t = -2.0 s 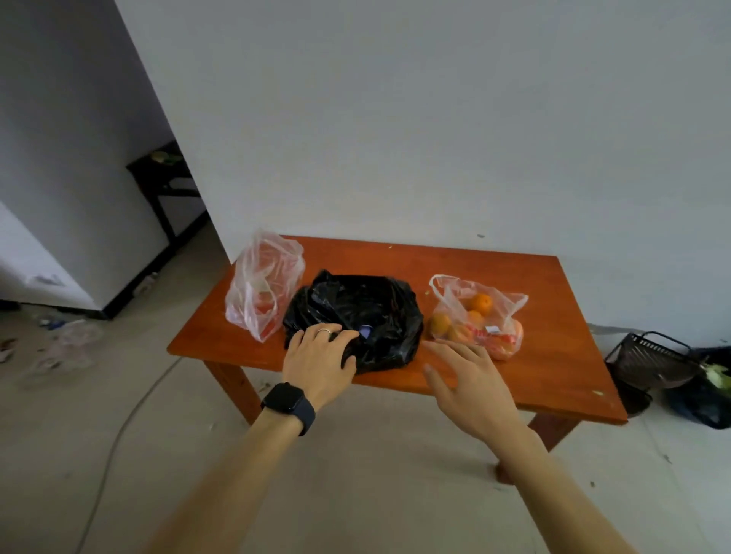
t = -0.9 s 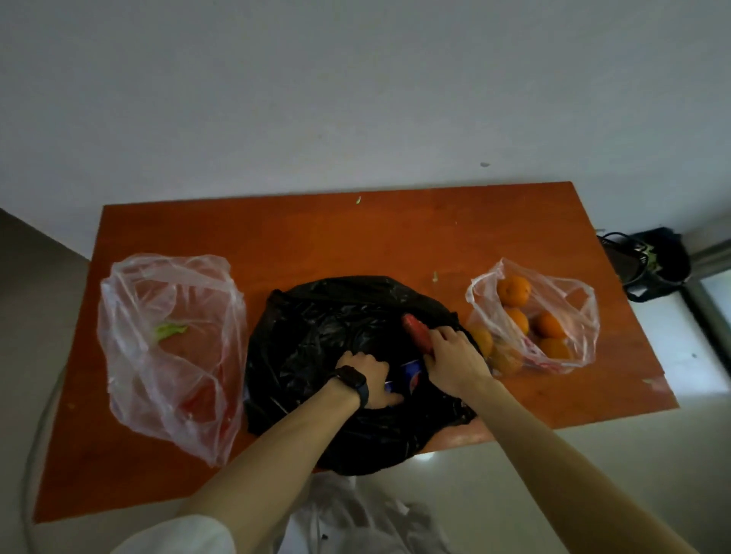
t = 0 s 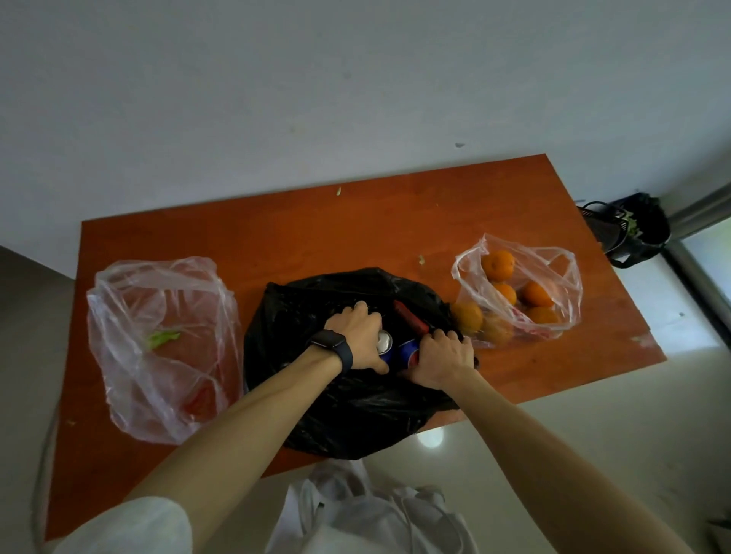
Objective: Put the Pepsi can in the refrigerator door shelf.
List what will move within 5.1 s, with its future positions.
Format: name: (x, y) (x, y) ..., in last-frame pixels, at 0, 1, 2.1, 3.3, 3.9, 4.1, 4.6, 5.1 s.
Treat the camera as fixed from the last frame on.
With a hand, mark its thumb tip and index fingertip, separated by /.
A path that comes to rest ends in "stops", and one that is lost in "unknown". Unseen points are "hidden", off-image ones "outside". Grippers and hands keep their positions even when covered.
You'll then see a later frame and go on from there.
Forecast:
blue Pepsi can: (383, 348) (367, 353) outside hidden hidden hidden hidden hidden
blue Pepsi can: (411, 354) (409, 360) outside hidden hidden hidden hidden hidden
left hand: (389, 369)/(372, 328) (372, 374)/(368, 331) outside unknown
right hand: (397, 371)/(427, 342) (392, 375)/(430, 348) outside unknown

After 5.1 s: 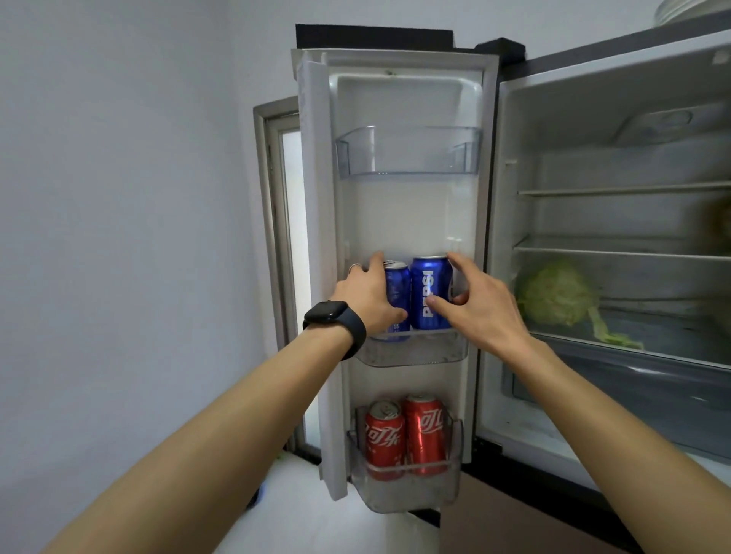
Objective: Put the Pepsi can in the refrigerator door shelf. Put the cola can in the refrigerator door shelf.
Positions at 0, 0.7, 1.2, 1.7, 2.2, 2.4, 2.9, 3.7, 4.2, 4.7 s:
left hand: (405, 310)/(382, 258) (252, 424)/(263, 384) outside unknown
right hand: (429, 297)/(452, 248) (301, 410)/(300, 378) outside unknown

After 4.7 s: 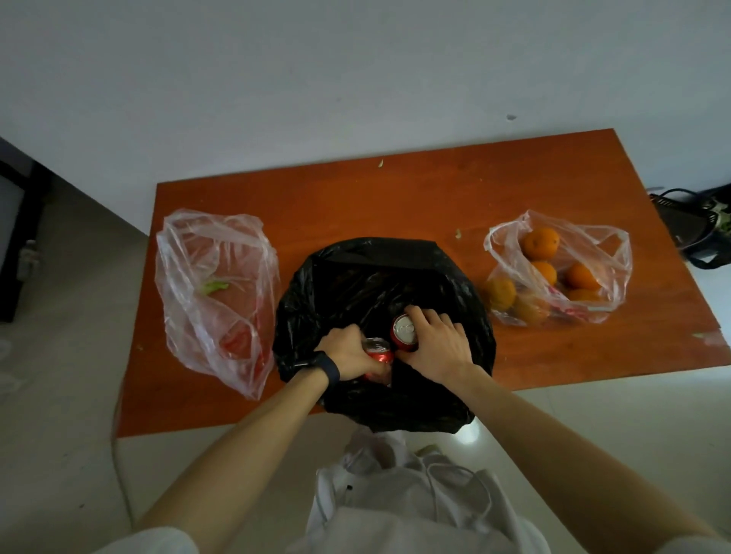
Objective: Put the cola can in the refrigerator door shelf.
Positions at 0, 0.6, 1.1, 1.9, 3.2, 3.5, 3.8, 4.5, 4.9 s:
red cola can: (377, 358) (387, 323) (638, 312) hidden hidden hidden hidden hidden hidden
red cola can: (407, 332) (455, 309) outside hidden hidden hidden hidden hidden hidden
left hand: (392, 369)/(366, 352) (411, 331)/(383, 291) (689, 301)/(685, 242) unknown
right hand: (395, 352)/(408, 308) (433, 325)/(464, 276) outside unknown

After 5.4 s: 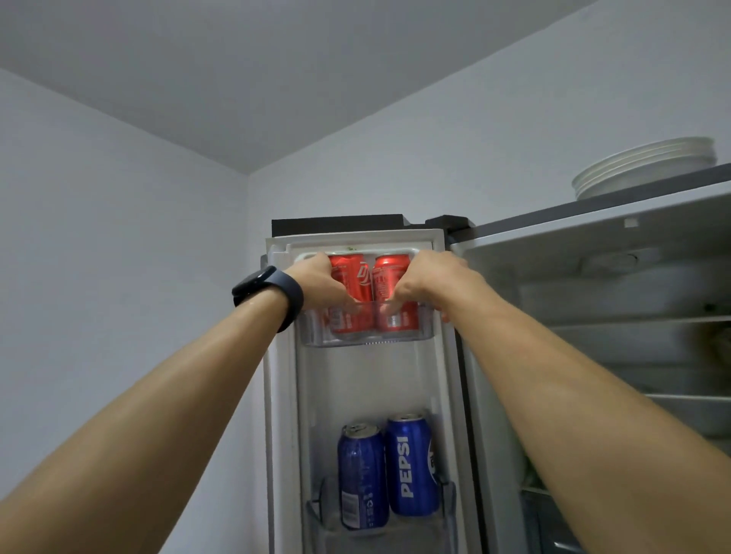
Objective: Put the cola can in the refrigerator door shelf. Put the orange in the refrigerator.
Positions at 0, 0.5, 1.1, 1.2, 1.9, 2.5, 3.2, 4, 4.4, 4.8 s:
left hand: (364, 310)/(354, 288) (360, 293)/(334, 258) (326, 279)/(312, 259) (339, 276)/(319, 258) (370, 301)/(339, 248) (212, 383)/(227, 338) unknown
right hand: (378, 320)/(411, 288) (398, 278)/(423, 279) (391, 288)/(400, 284) (395, 283)/(408, 279) (397, 287)/(406, 297) (309, 350)/(309, 322) unknown

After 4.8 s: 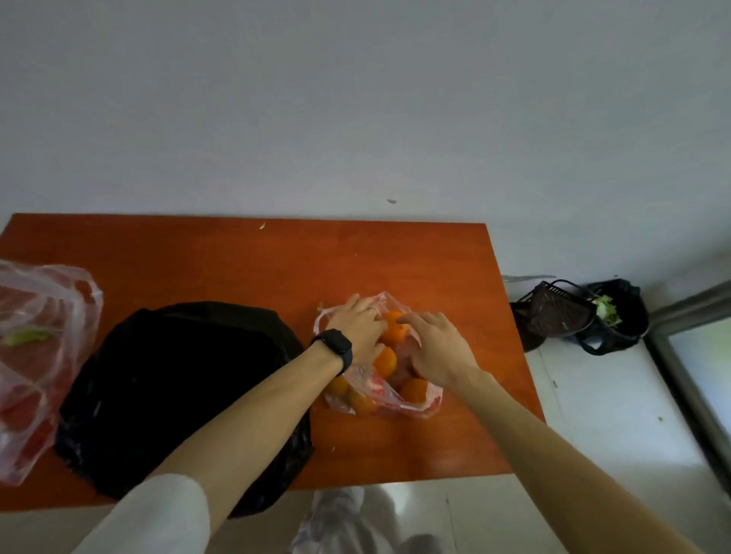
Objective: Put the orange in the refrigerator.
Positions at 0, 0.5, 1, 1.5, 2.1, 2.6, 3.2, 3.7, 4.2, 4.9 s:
orange: (384, 361) (385, 362) (376, 362) (385, 367) (432, 351) (638, 532) hidden hidden hidden hidden
orange: (394, 328) (397, 344) (407, 358) (408, 352) (498, 375) outside hidden hidden hidden hidden
left hand: (384, 339)/(381, 326) (391, 378)/(379, 340) (379, 378)/(376, 343) (392, 386)/(389, 348) (437, 372)/(436, 332) outside/(677, 528) unknown
right hand: (412, 338)/(400, 317) (411, 356)/(403, 319) (422, 383)/(411, 349) (416, 363)/(417, 335) (490, 382)/(497, 367) outside unknown

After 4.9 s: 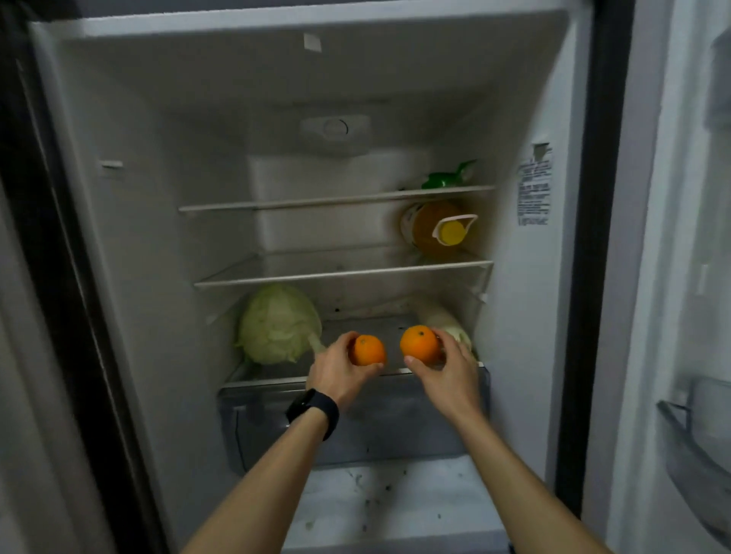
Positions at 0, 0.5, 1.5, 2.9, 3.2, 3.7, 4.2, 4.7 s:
clear plastic refrigerator drawer: (356, 420) (356, 420) (356, 416) (373, 519) (373, 527) stops
left hand: (386, 363)/(359, 333) (388, 357)/(367, 330) (299, 384)/(303, 389) (265, 503)/(270, 513) (278, 512)/(276, 536) (355, 363)/(339, 350) (391, 367)/(371, 332) (379, 355)/(357, 330)
right hand: (405, 359)/(429, 329) (403, 353)/(428, 329) (398, 371)/(398, 380) (427, 485)/(419, 494) (429, 496)/(428, 507) (397, 382)/(399, 378) (389, 369)/(419, 329) (396, 354)/(421, 330)

